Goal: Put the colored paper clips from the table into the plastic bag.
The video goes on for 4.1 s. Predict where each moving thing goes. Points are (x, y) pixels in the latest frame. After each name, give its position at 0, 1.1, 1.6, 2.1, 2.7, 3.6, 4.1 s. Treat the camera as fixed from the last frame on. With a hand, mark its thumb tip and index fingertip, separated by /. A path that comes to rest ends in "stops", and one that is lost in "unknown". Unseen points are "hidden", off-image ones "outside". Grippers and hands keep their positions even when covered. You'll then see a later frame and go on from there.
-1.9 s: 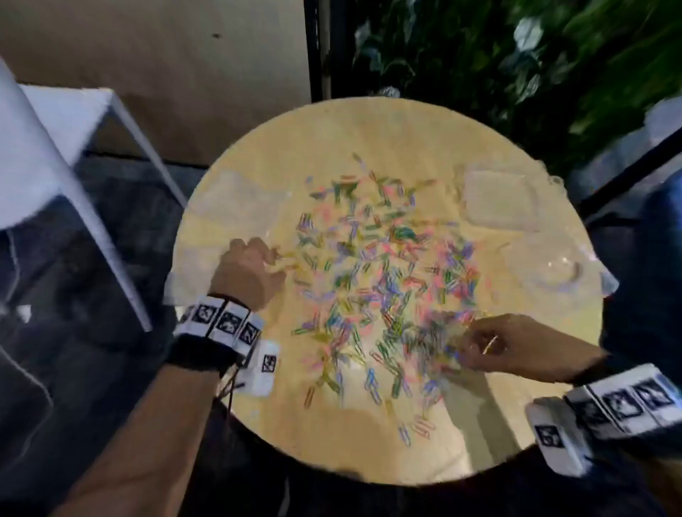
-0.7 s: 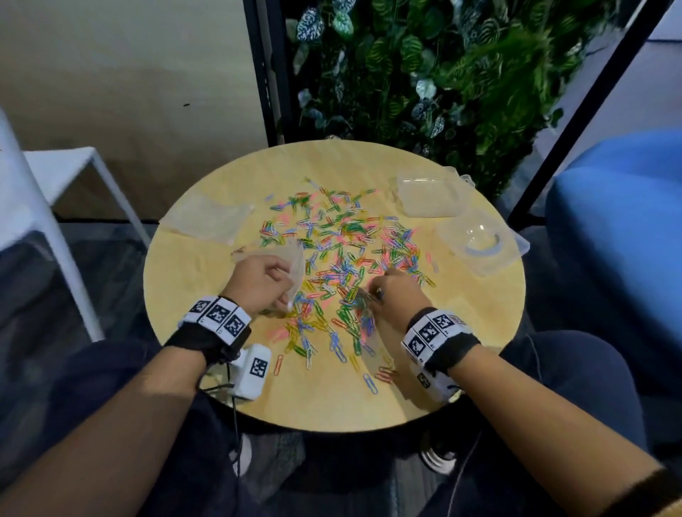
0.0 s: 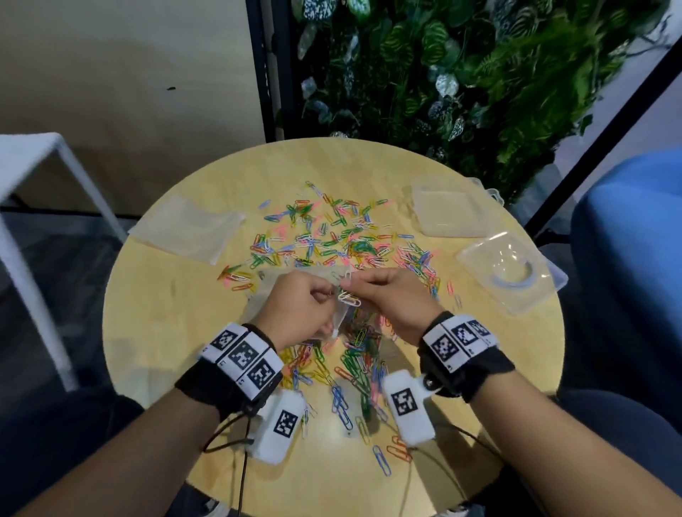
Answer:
translucent plastic bag: (296, 298) (328, 301) (326, 302) (319, 309) (322, 327) (313, 329) (322, 312)
bunch of colored paper clips: hidden (411, 302) (415, 307) (390, 289) (363, 297) hidden hidden
left hand: (326, 298)/(332, 306) (329, 290)/(335, 280) (324, 293)/(330, 276) (329, 305)/(334, 292) (343, 300)/(350, 291) (337, 294)/(344, 288) (323, 290)/(334, 280)
right hand: (346, 285)/(346, 285) (423, 304)/(418, 264) (425, 309)/(419, 310) (394, 290)/(386, 276) (357, 311)/(355, 306) (353, 321)/(340, 312) (404, 355)/(420, 303)

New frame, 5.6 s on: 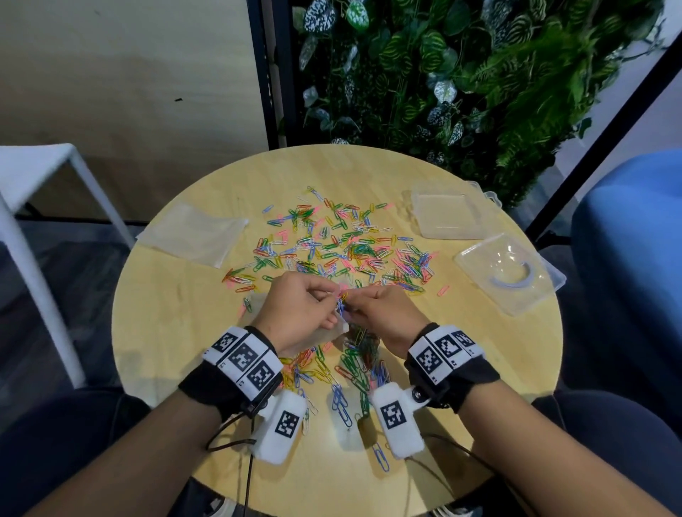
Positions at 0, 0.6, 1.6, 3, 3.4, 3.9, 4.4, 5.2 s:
translucent plastic bag: (311, 325) (318, 313) (309, 307) (293, 320) (166, 272) (155, 302) (199, 308) (217, 312)
bunch of colored paper clips: hidden hidden (369, 343) (311, 282) hidden hidden hidden hidden
bunch of colored paper clips: hidden hidden hidden hidden (224, 283) (223, 289) (261, 259) (232, 273)
left hand: (332, 295)/(335, 290) (317, 289)/(327, 279) (308, 278)/(319, 275) (308, 265)/(316, 262) (129, 239)/(144, 226) (161, 267)/(169, 268) (203, 276)/(212, 278) (228, 265)/(237, 266)
right hand: (347, 301)/(339, 302) (359, 291)/(350, 287) (380, 346)/(377, 347) (329, 281)/(314, 279) (263, 256)/(251, 247) (245, 306)/(232, 294) (280, 258)/(279, 252) (241, 284)/(242, 281)

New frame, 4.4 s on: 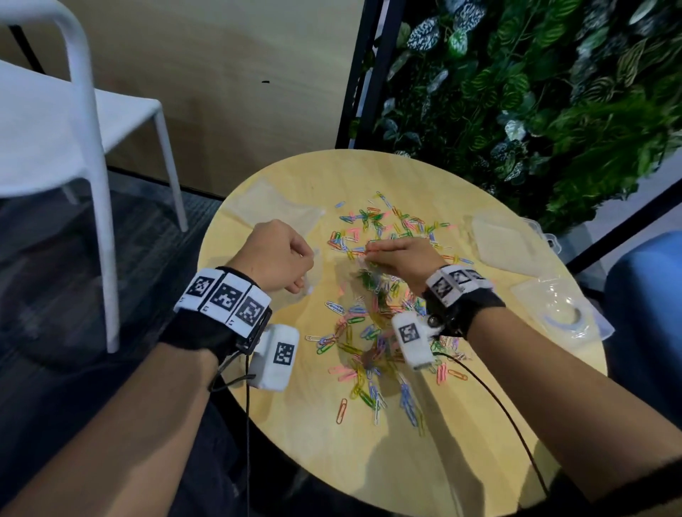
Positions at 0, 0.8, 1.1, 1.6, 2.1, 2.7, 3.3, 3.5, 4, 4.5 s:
translucent plastic bag: (294, 286) (311, 293) (306, 292) (303, 287) (311, 267) (330, 296) (354, 319) (367, 326) (369, 335) (368, 319)
bunch of colored paper clips: (359, 253) (337, 260) hidden hidden hidden hidden hidden hidden hidden hidden
bunch of colored paper clips: hidden hidden hidden hidden hidden (382, 344) (393, 302) (402, 310) hidden hidden
left hand: (304, 257)/(311, 260) (330, 252)/(337, 254) (323, 249)/(333, 252) (317, 246)/(331, 249) (309, 241)/(320, 244) (338, 271)/(344, 275) (387, 290)/(389, 292) (394, 298)/(401, 297) (394, 303)/(402, 300) (373, 291)/(382, 290)
right hand: (370, 255)/(369, 249) (335, 272)/(334, 269) (335, 275)/(323, 271) (347, 257)/(325, 260) (307, 382)/(303, 342) (391, 344)/(375, 348) (396, 306)/(385, 300) (403, 310)/(385, 304) (402, 328)/(390, 324) (416, 357)/(420, 326)

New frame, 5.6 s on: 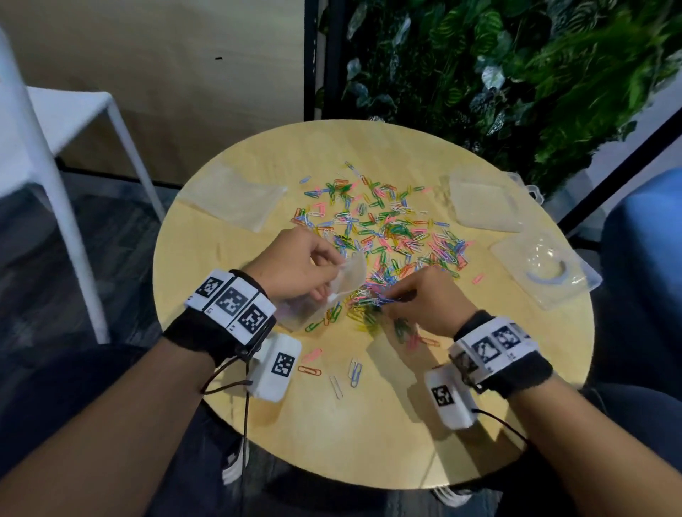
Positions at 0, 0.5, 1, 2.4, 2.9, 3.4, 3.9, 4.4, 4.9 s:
translucent plastic bag: (322, 292) (323, 313) (327, 310) (269, 251) (298, 275) (334, 306) (339, 310) (335, 294) (328, 293)
bunch of colored paper clips: (377, 298) (359, 282) (360, 287) hidden hidden hidden hidden hidden hidden
bunch of colored paper clips: hidden hidden hidden (324, 299) (384, 255) (377, 264) hidden hidden hidden
bunch of colored paper clips: hidden hidden hidden hidden hidden hidden hidden (403, 304) (385, 294)
left hand: (329, 268)/(340, 265) (348, 281)/(353, 279) (356, 273)/(358, 275) (263, 208)/(271, 214) (311, 247)/(313, 250) (361, 270)/(363, 268) (368, 271)/(373, 272) (351, 261)/(355, 260) (339, 258)/(348, 257)
right hand: (387, 307)/(384, 300) (367, 294)/(360, 289) (366, 292)/(353, 292) (337, 309)/(323, 297) (393, 258)/(385, 245) (388, 259)/(380, 248) (378, 295)/(366, 300) (413, 325)/(424, 288) (390, 301)/(386, 294)

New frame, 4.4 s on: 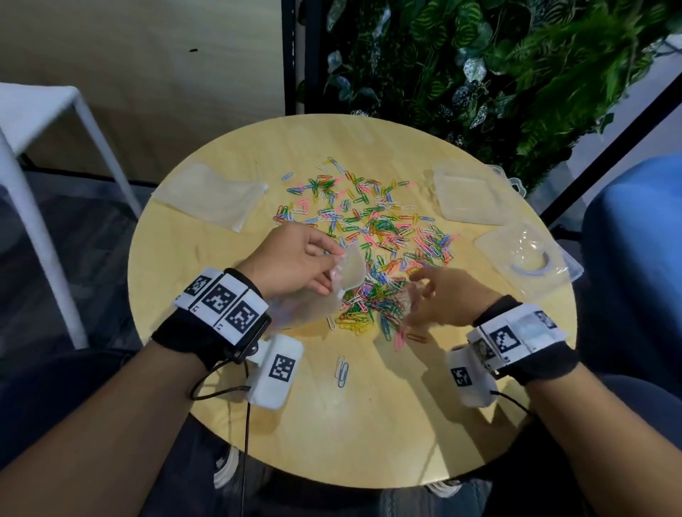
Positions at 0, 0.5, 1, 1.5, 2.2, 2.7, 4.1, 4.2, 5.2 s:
translucent plastic bag: (320, 293) (312, 292) (321, 296) (321, 306) (319, 305) (312, 281) (330, 298) stops
bunch of colored paper clips: (390, 301) (371, 291) (389, 256) (361, 274) hidden hidden hidden hidden hidden
bunch of colored paper clips: hidden hidden hidden (438, 247) (438, 247) (428, 250) (368, 260) (369, 260) hidden
left hand: (335, 259)/(340, 258) (323, 256)/(332, 255) (335, 262)/(343, 261) (350, 264)/(352, 270) (345, 262)/(349, 265) (331, 239)/(332, 242) (358, 252)/(359, 257) (359, 251)/(361, 257) (350, 250)/(355, 250)
right hand: (400, 322)/(410, 284) (377, 298)/(373, 291) (396, 251)/(389, 255) (364, 285)/(363, 284) (364, 296)/(345, 296) (413, 263)/(427, 230) (365, 270)/(353, 266) (367, 271)/(358, 265) (405, 257)/(386, 258)

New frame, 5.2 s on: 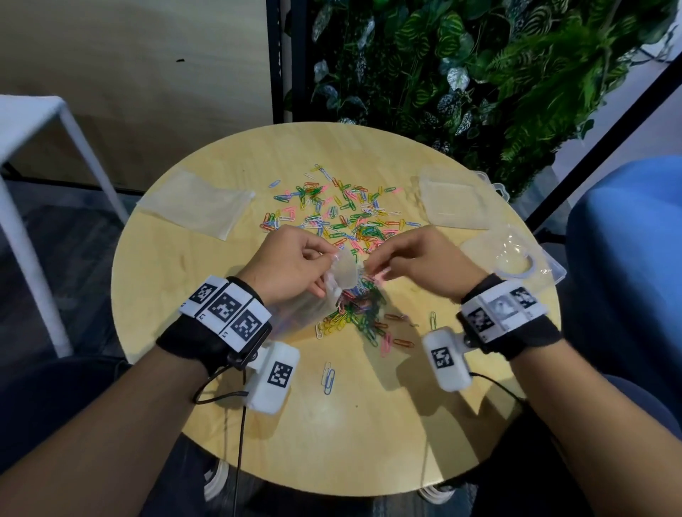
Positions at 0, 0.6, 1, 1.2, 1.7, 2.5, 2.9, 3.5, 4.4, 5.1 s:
translucent plastic bag: (313, 301) (295, 296) (303, 296) (305, 299) (308, 311) (306, 312) (283, 288) (281, 286) (301, 304) (300, 307)
bunch of colored paper clips: hidden (389, 260) (387, 264) (399, 254) (343, 279) hidden hidden hidden hidden hidden
bunch of colored paper clips: hidden hidden hidden hidden hidden hidden (387, 333) (334, 300) (340, 260) hidden
left hand: (334, 256)/(339, 256) (309, 253)/(314, 253) (320, 256)/(323, 256) (320, 259)/(324, 257) (328, 264)/(334, 263) (331, 266)/(338, 265) (285, 243)/(289, 243) (282, 238)/(287, 239) (327, 255)/(329, 259) (325, 258)/(333, 261)
right hand: (388, 263)/(369, 263) (375, 272)/(396, 249) (393, 266)/(395, 274) (405, 252)/(402, 248) (351, 274)/(344, 279) (338, 298)/(327, 298) (379, 367)/(395, 320) (346, 305)/(328, 297) (345, 263)/(346, 255) (357, 299)/(326, 299)

